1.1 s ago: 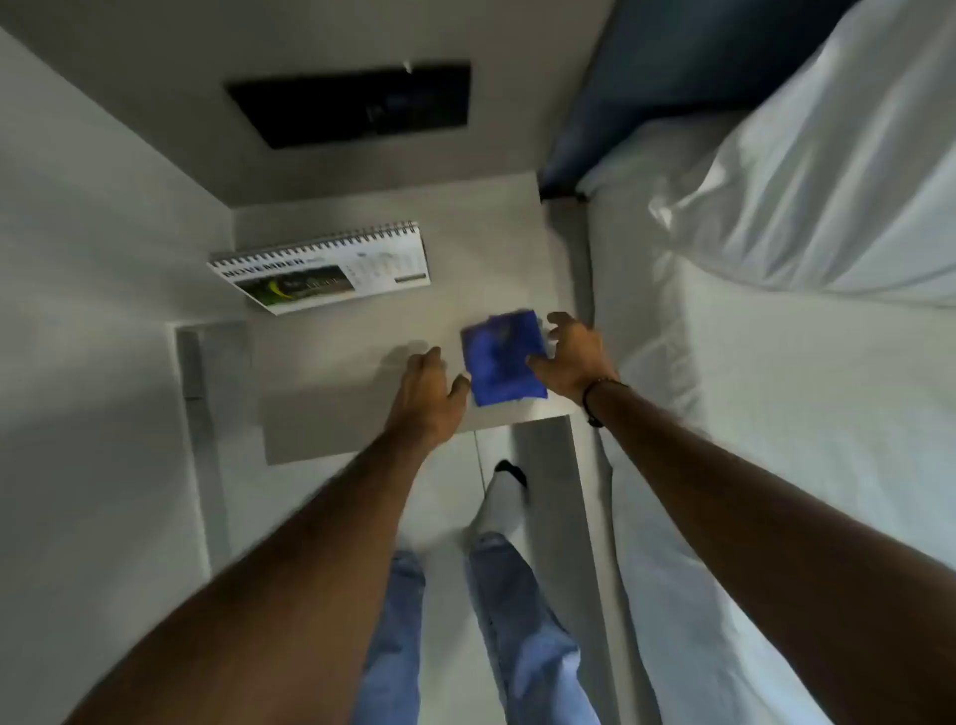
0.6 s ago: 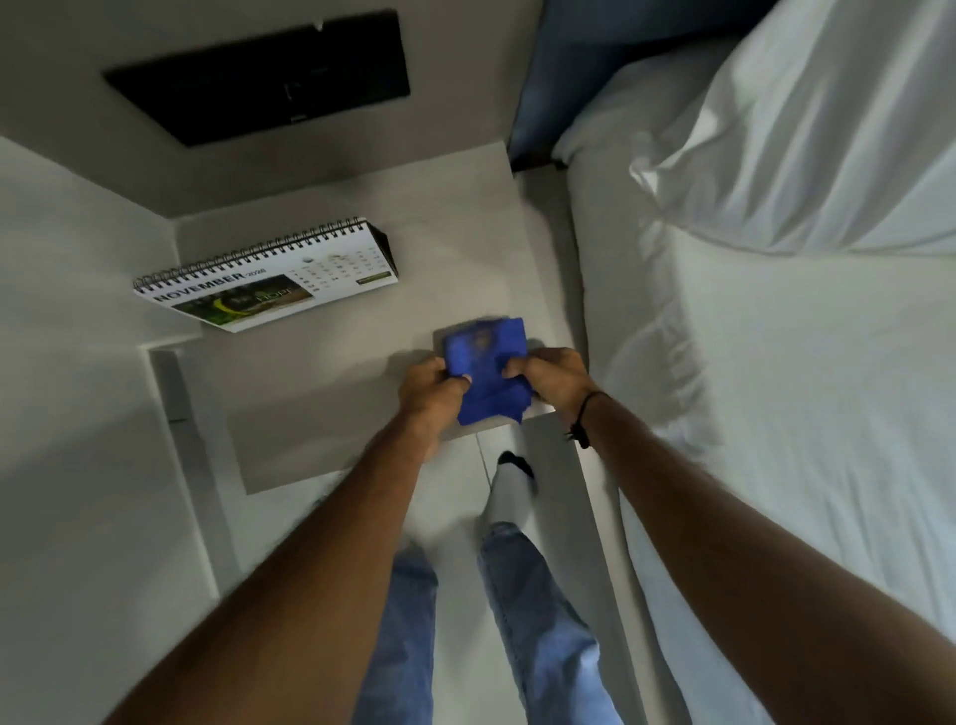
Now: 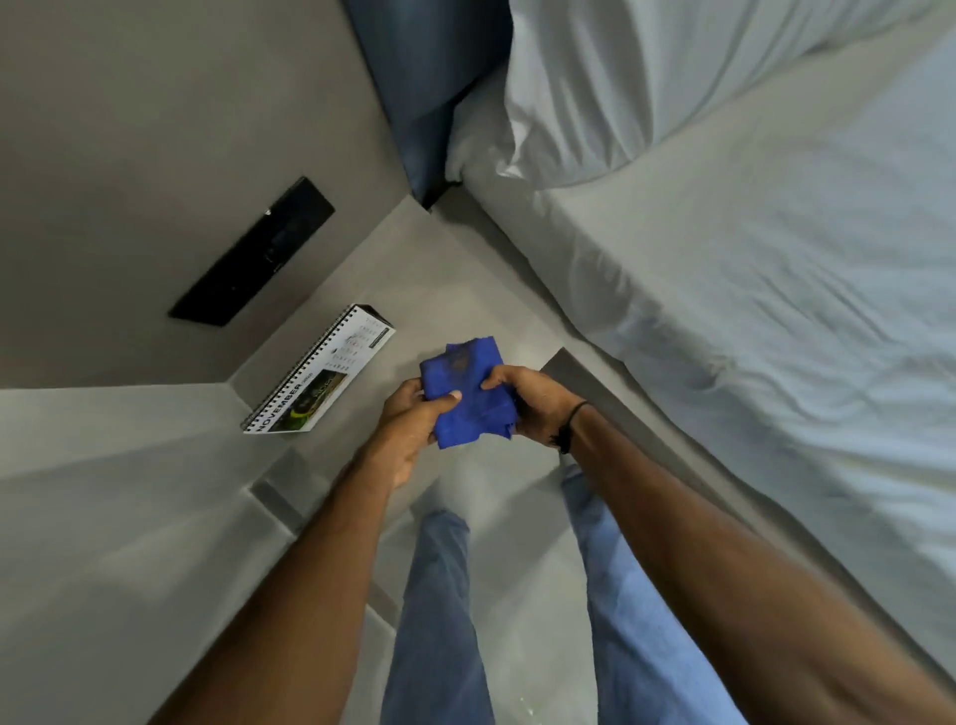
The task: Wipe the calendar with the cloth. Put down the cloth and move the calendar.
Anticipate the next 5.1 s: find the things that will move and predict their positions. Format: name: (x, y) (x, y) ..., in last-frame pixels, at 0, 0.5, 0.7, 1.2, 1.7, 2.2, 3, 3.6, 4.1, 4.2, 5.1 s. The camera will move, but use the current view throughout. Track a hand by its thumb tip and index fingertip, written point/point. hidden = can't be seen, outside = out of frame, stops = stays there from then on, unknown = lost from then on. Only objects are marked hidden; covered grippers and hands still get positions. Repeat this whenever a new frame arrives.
blue cloth: (468, 392) (437, 402) (408, 399) (352, 380) (350, 365) (343, 364) (342, 367) (342, 366) (344, 350) (345, 348) (479, 345)
left hand: (458, 396)/(457, 382) (365, 387)/(370, 379) (316, 372)/(309, 330) (311, 365)/(319, 319) (315, 363)/(321, 317) (311, 364)/(316, 317) (308, 371)/(316, 317) (309, 372)/(317, 318) (303, 370)/(315, 316) (300, 370)/(313, 315) (479, 367)/(474, 359)
right hand: (481, 390)/(469, 387) (442, 402)/(453, 396) (409, 398)/(436, 391) (347, 379)/(362, 374) (342, 362)/(364, 358) (333, 361)/(356, 359) (332, 358)/(354, 358) (338, 351)/(363, 356) (343, 338)/(365, 341) (344, 339)/(362, 338) (496, 346)/(503, 331)

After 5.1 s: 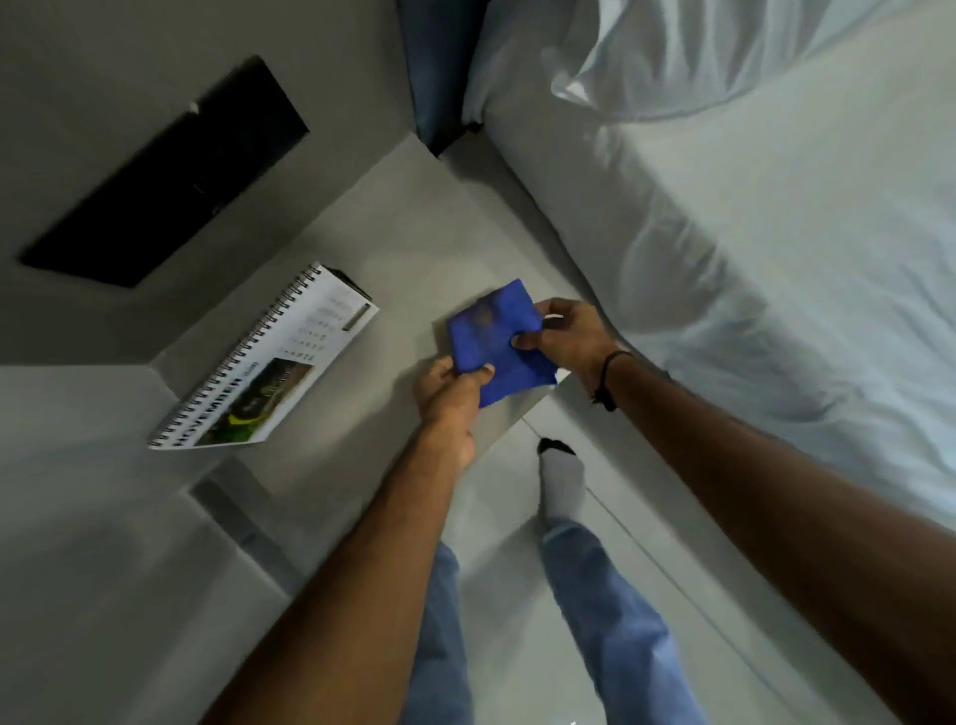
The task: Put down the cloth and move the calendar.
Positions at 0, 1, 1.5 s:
blue cloth: (500, 342) (433, 376) (433, 376)
spiral-bound desk calendar: (272, 363) (262, 366) (335, 460)
left hand: (491, 370)/(484, 358) (158, 425)/(197, 423) (221, 526)/(268, 514)
right hand: (515, 344)/(526, 325) (292, 250)/(317, 278) (379, 361)/(408, 388)

